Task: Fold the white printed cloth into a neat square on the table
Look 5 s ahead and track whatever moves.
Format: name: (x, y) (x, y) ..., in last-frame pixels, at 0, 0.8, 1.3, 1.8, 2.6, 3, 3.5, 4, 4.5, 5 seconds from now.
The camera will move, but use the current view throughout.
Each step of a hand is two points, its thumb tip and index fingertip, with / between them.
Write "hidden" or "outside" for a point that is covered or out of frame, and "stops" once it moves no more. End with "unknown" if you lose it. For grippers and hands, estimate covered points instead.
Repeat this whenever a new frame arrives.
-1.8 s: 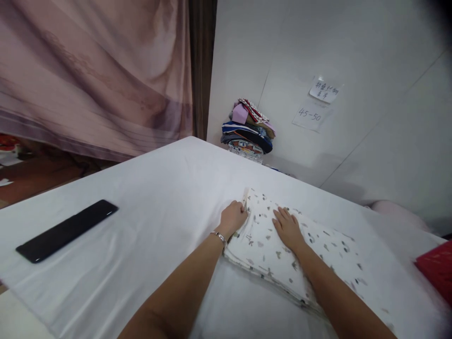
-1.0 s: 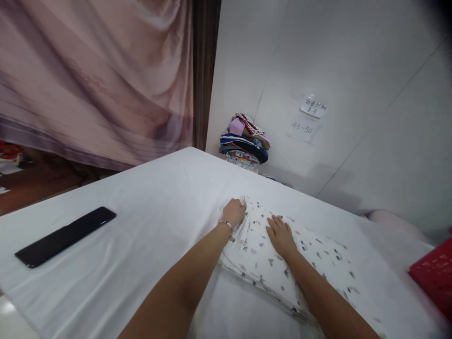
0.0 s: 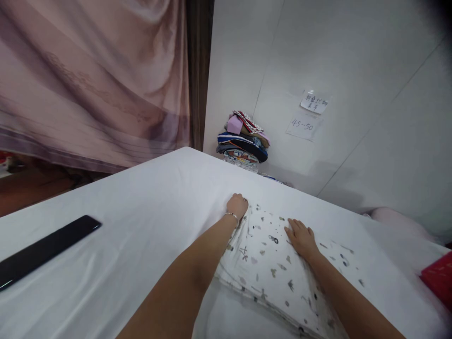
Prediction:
white printed cloth: (292, 271) (293, 269) (297, 271) (296, 277) (295, 280) (295, 279) (297, 276) stops
left hand: (244, 200)/(243, 201) (236, 211)/(236, 215) (234, 239)/(230, 244) (230, 238)/(225, 247) (229, 239)/(222, 246) (228, 239)/(222, 245) (233, 239)/(232, 245) (229, 239)/(230, 242) (235, 233)/(236, 236) (232, 223)/(236, 224)
right hand: (288, 229)/(289, 221) (252, 237)/(250, 224) (251, 247)/(245, 233) (235, 249)/(236, 253) (225, 276)/(229, 282) (227, 276)/(226, 284) (249, 245)/(249, 233) (254, 248)/(254, 235) (242, 221)/(243, 226) (245, 227)/(242, 226)

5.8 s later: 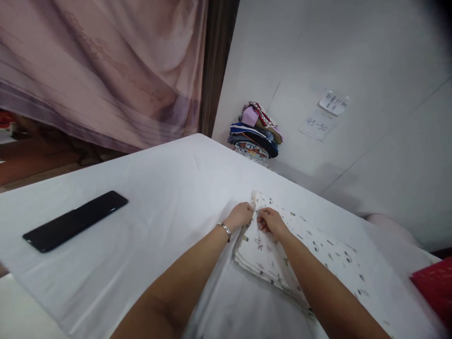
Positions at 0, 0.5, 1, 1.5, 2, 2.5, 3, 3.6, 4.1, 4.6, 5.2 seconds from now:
left hand: (250, 214)/(252, 214) (251, 214)/(254, 214) (250, 211)/(251, 208) (251, 207)/(251, 212) (258, 197)/(256, 198) (259, 196)/(255, 195) (261, 195)/(257, 193) (254, 190)/(255, 191) (253, 191)/(254, 190) (259, 188)/(257, 187) (245, 232)/(243, 234)
right hand: (259, 212)/(259, 213) (259, 206)/(260, 214) (257, 214)/(258, 214) (259, 215)/(258, 215) (258, 214)/(257, 214) (285, 213)/(282, 211) (297, 220)/(296, 214) (296, 220)/(295, 214) (293, 219)/(291, 212) (259, 215)/(259, 205) (254, 231)/(253, 218)

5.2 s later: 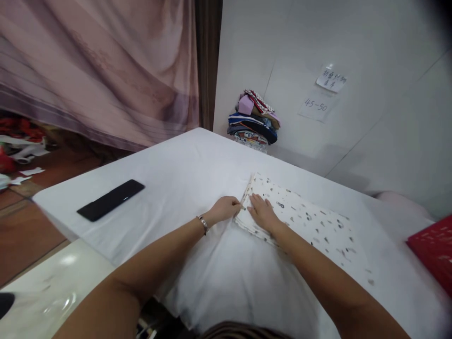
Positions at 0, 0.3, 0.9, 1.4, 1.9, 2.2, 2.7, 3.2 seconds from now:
white printed cloth: (300, 224) (298, 230) stops
left hand: (241, 205)/(241, 208) (237, 212)/(237, 217) (237, 225)/(235, 222) (234, 220)/(233, 222) (239, 220)/(233, 221) (237, 222)/(234, 223) (239, 225)/(237, 219) (242, 220)/(237, 216)
right hand: (251, 205)/(249, 196) (253, 217)/(249, 212) (243, 219)/(242, 223) (240, 226)/(239, 224) (247, 218)/(246, 224) (248, 218)/(247, 226) (248, 223)/(244, 224) (240, 230)/(237, 232)

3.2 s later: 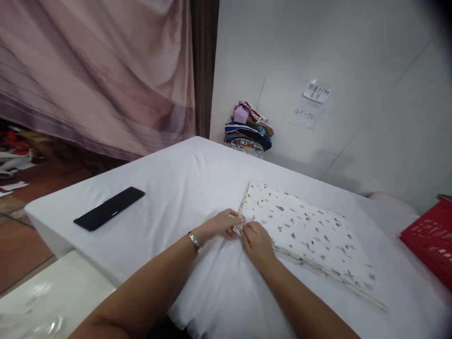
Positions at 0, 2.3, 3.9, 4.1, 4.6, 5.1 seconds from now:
white printed cloth: (299, 230) (288, 224) (295, 220) (297, 221) (301, 224) (302, 226)
left hand: (245, 222)/(239, 218) (235, 230)/(236, 227) (236, 217)/(233, 221) (236, 217)/(234, 221) (241, 223)/(237, 223) (242, 221)/(236, 218)

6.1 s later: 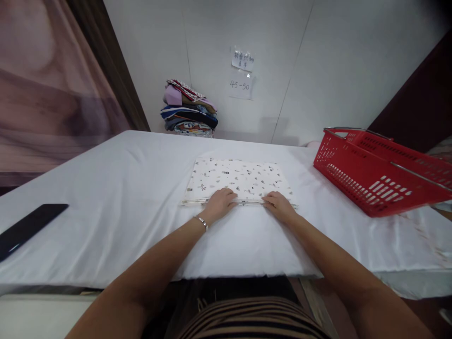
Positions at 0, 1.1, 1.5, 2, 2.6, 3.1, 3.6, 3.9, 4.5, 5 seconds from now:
left hand: (236, 202)/(236, 199) (234, 209)/(237, 208) (227, 211)/(230, 209) (197, 210)/(201, 210) (210, 201)/(209, 191) (210, 186)/(205, 176) (216, 167)/(209, 161) (214, 167)/(207, 161) (204, 187)/(201, 178) (194, 192)/(184, 195)
right hand: (265, 203)/(261, 201) (277, 208)/(266, 206) (255, 210)/(244, 207) (252, 212)/(243, 210) (253, 211)/(245, 212) (264, 179)/(266, 173) (255, 169)/(258, 164) (258, 169)/(261, 165) (279, 190)/(280, 183) (290, 199)/(294, 203)

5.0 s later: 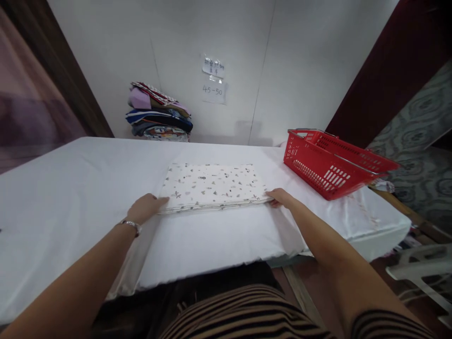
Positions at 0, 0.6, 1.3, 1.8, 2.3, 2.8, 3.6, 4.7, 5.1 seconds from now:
white printed cloth: (212, 186) (215, 186) (216, 187) (216, 187) (214, 187) (215, 188) (222, 191) (217, 191) (217, 191)
left hand: (168, 198)/(158, 202) (170, 203)/(161, 206) (204, 205)/(202, 206) (208, 210)/(208, 210) (204, 208)/(205, 211) (204, 211)/(206, 213) (191, 217)/(188, 221) (200, 187)/(195, 180) (199, 188)/(194, 180)
right hand: (264, 193)/(267, 197) (268, 192)/(273, 198) (254, 200)/(250, 200) (255, 201)/(251, 202) (260, 201)/(255, 201) (263, 202)/(256, 201) (264, 208)/(259, 204) (204, 178)/(206, 171) (205, 175)/(207, 168)

